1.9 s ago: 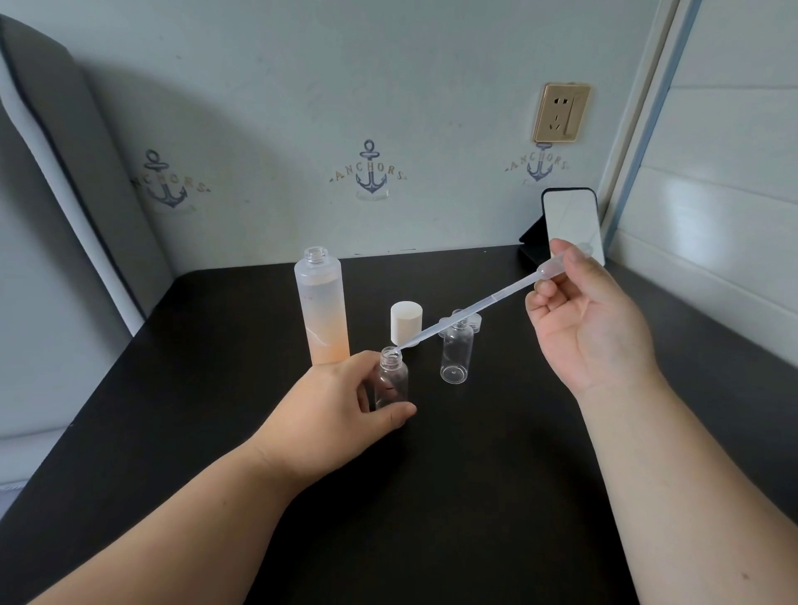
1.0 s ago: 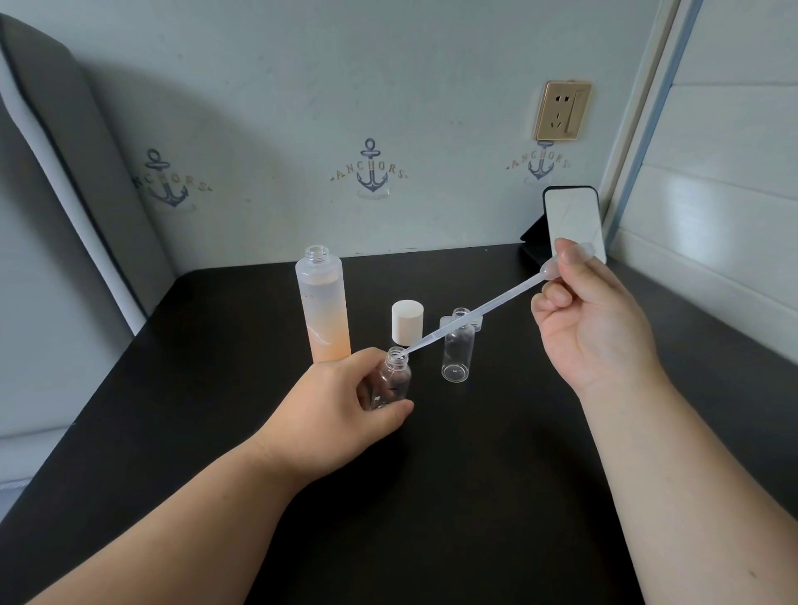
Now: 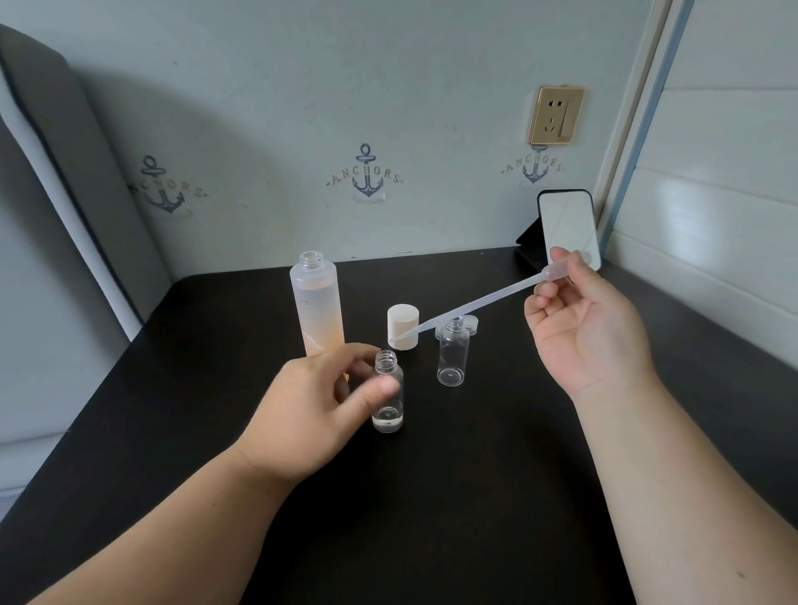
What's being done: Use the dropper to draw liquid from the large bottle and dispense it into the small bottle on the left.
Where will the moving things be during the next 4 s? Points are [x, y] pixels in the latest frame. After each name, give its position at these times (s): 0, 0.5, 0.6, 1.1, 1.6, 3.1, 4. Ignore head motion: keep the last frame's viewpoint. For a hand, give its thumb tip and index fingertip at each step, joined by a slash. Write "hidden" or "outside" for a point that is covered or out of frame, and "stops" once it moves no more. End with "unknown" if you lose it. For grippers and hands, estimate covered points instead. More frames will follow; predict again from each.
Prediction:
translucent plastic dropper: [491, 298] [482, 278] [479, 274] [482, 265] [482, 284] [480, 273] [488, 301]
large frosted orange bottle: [320, 319] [322, 321] [324, 323] [344, 325] [354, 336] [344, 332] [325, 322]
left hand: [391, 378]/[387, 361] [350, 333]/[309, 291] [345, 335]/[313, 298] [360, 347]/[352, 307] [355, 357]/[348, 308] [350, 353]/[332, 300] [355, 335]/[310, 298]
right hand: [561, 259]/[545, 256] [556, 258]/[541, 257] [554, 259]/[541, 256] [559, 257]/[549, 252] [552, 258]/[561, 260] [551, 259]/[539, 254] [551, 263]/[539, 263]

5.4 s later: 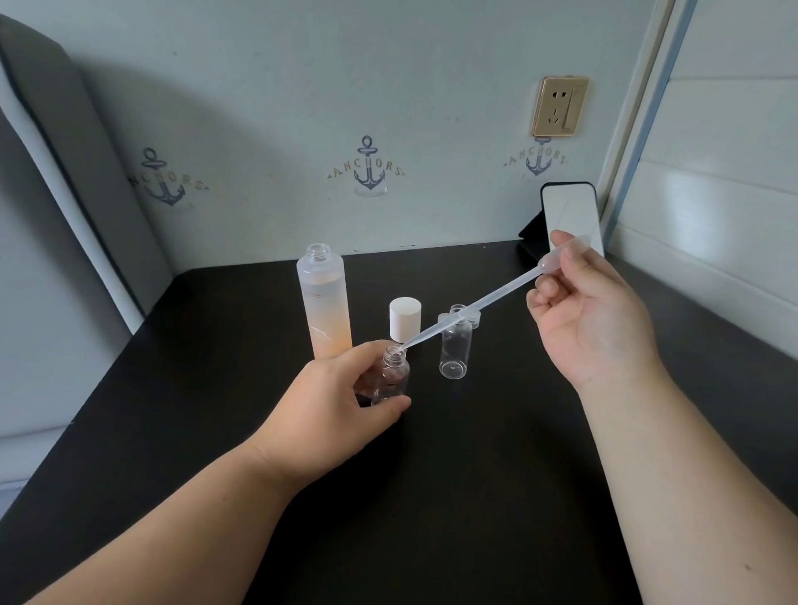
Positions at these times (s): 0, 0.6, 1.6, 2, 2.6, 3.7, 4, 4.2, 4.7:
translucent plastic dropper: [496, 294] [499, 298] [492, 287] [482, 257] [499, 266] [440, 298] [468, 280] [484, 270] [499, 263]
large frosted orange bottle: [327, 313] [327, 313] [327, 313] [337, 316] [349, 322] [368, 331] [361, 327] [354, 325] [339, 313]
left hand: [406, 403]/[409, 363] [406, 403]/[411, 364] [340, 322]/[300, 284] [356, 335]/[342, 319] [353, 346]/[348, 310] [363, 355]/[359, 309] [360, 351]/[351, 308] [356, 349]/[349, 307] [357, 336]/[340, 317]
right hand: [555, 254]/[549, 249] [554, 253]/[558, 250] [557, 251]/[538, 255] [563, 249]/[550, 243] [568, 251]/[564, 241] [489, 282]/[483, 273] [533, 259]/[523, 252] [553, 253]/[541, 247] [576, 249]/[561, 245]

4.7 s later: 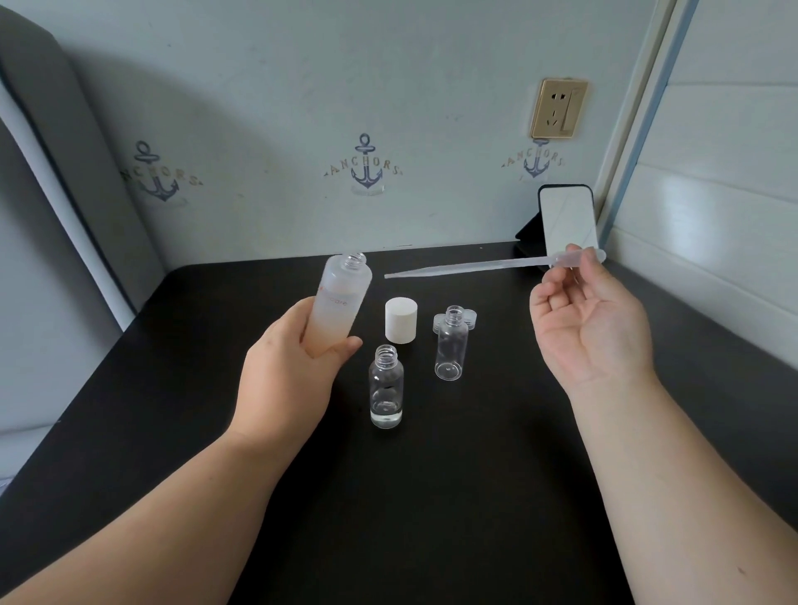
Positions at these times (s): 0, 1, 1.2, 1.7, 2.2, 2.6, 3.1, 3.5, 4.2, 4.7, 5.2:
translucent plastic dropper: [496, 264] [489, 298] [491, 296] [492, 295] [497, 295] [498, 296] [496, 294] [490, 290] [484, 260] [501, 263] [477, 286]
large frosted orange bottle: [334, 313] [329, 312] [329, 312] [329, 312] [329, 312] [329, 312] [329, 312] [329, 312] [340, 316] [351, 321] [365, 329]
left hand: [352, 337]/[335, 317] [296, 332]/[281, 299] [350, 346]/[348, 325] [401, 408]/[401, 363] [399, 403]/[411, 362] [400, 402]/[413, 363] [397, 406]/[397, 362] [369, 352]/[369, 333] [357, 337]/[352, 308] [353, 348]/[349, 302] [351, 356]/[347, 301]
right hand: [573, 252]/[559, 247] [550, 259]/[541, 252] [551, 256]/[543, 256] [552, 252]/[549, 258] [554, 250]/[556, 251] [554, 253]/[554, 244] [555, 253]/[552, 247] [560, 258]/[546, 250] [562, 252]/[549, 244] [570, 250]/[565, 240] [536, 265]/[541, 258]

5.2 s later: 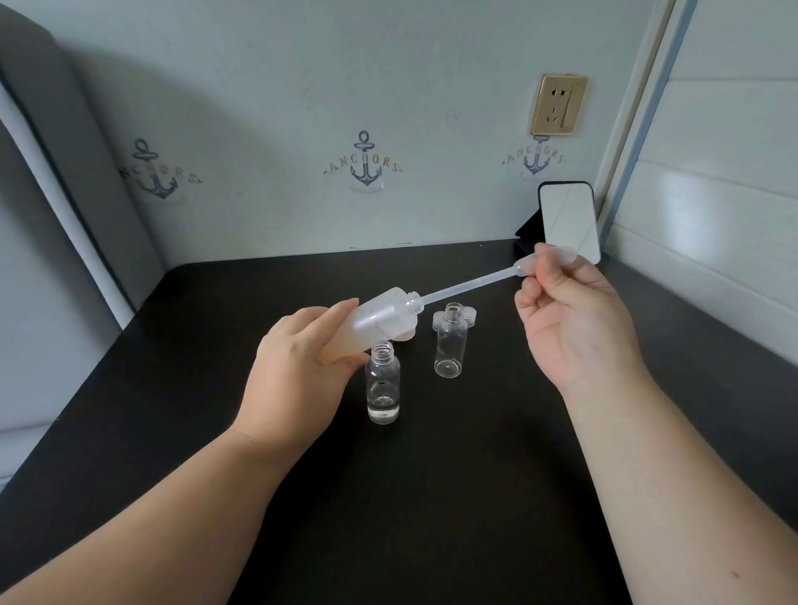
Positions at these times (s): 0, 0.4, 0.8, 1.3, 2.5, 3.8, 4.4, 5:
translucent plastic dropper: [476, 283] [434, 300] [441, 292] [480, 268] [488, 291] stops
large frosted orange bottle: [364, 327] [369, 329] [363, 327] [347, 320] [333, 314] stops
left hand: [351, 354]/[347, 299] [353, 357]/[352, 301] [353, 355]/[347, 299] [346, 346]/[328, 293] [323, 325]/[306, 292] [394, 396]/[399, 354] [393, 395]/[396, 352] [404, 404]/[389, 356]
right hand: [536, 262]/[541, 254] [481, 282]/[473, 277] [497, 278]/[484, 271] [550, 254]/[541, 249] [550, 253]/[537, 245] [549, 255]/[540, 246] [547, 253]/[546, 243] [558, 254]/[544, 245]

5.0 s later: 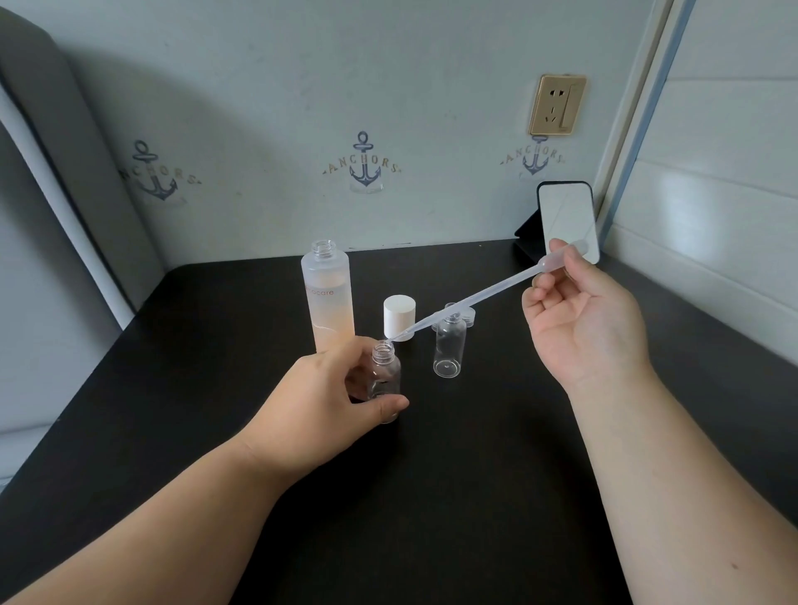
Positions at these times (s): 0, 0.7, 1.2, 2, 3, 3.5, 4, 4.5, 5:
translucent plastic dropper: [491, 291] [490, 294] [480, 269] [500, 258] [443, 293] [439, 294] [484, 265] [490, 280] [488, 291]
large frosted orange bottle: [330, 309] [330, 309] [335, 314] [348, 316] [366, 327] [366, 328] [349, 318] [322, 310] [321, 314]
left hand: [402, 403]/[388, 356] [337, 324]/[301, 284] [351, 332]/[328, 287] [350, 343]/[340, 290] [353, 354]/[352, 298] [354, 355]/[351, 299] [347, 346]/[333, 290] [343, 327]/[307, 286] [327, 328]/[297, 284]
right hand: [556, 253]/[542, 244] [553, 257]/[538, 248] [554, 251]/[542, 247] [571, 249]/[563, 240] [492, 276]/[496, 263] [493, 278]/[483, 270] [559, 250]/[547, 244] [561, 250]/[551, 249] [549, 253]/[541, 253]

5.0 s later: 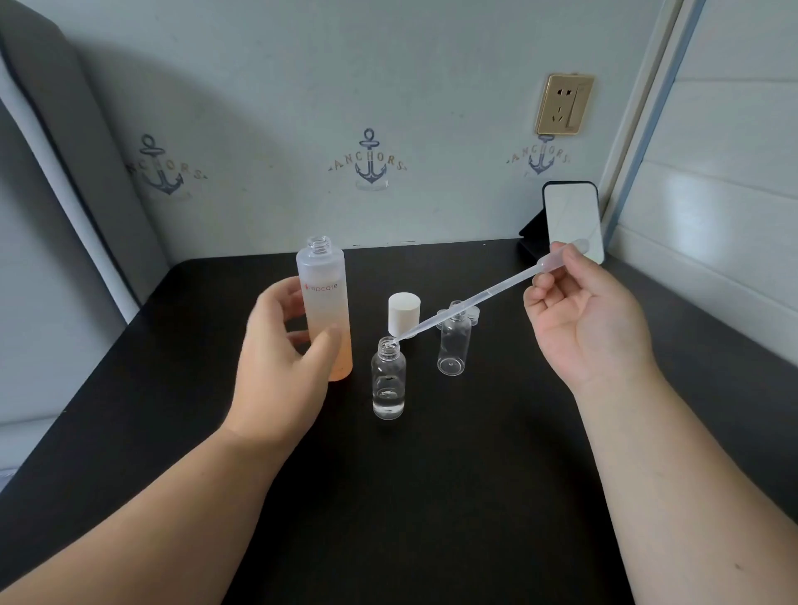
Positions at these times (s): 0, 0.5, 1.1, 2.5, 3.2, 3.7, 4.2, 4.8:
translucent plastic dropper: [494, 289] [493, 290] [502, 289] [499, 288] [480, 248] [492, 257] [468, 282] [433, 298]
large frosted orange bottle: [327, 309] [327, 302] [327, 302] [327, 302] [340, 308] [351, 312] [364, 324] [372, 324]
left hand: [333, 324]/[303, 279] [402, 382]/[393, 340] [395, 398]/[402, 352] [331, 328]/[337, 317] [357, 333]/[346, 298] [354, 338]/[349, 293] [356, 348]/[355, 299] [359, 352]/[355, 297]
right hand: [556, 253]/[548, 252] [554, 250]/[549, 249] [559, 249]/[559, 248] [568, 257]/[558, 250] [566, 247]/[558, 246] [568, 247]/[564, 245] [527, 260]/[531, 260] [471, 290]/[465, 279]

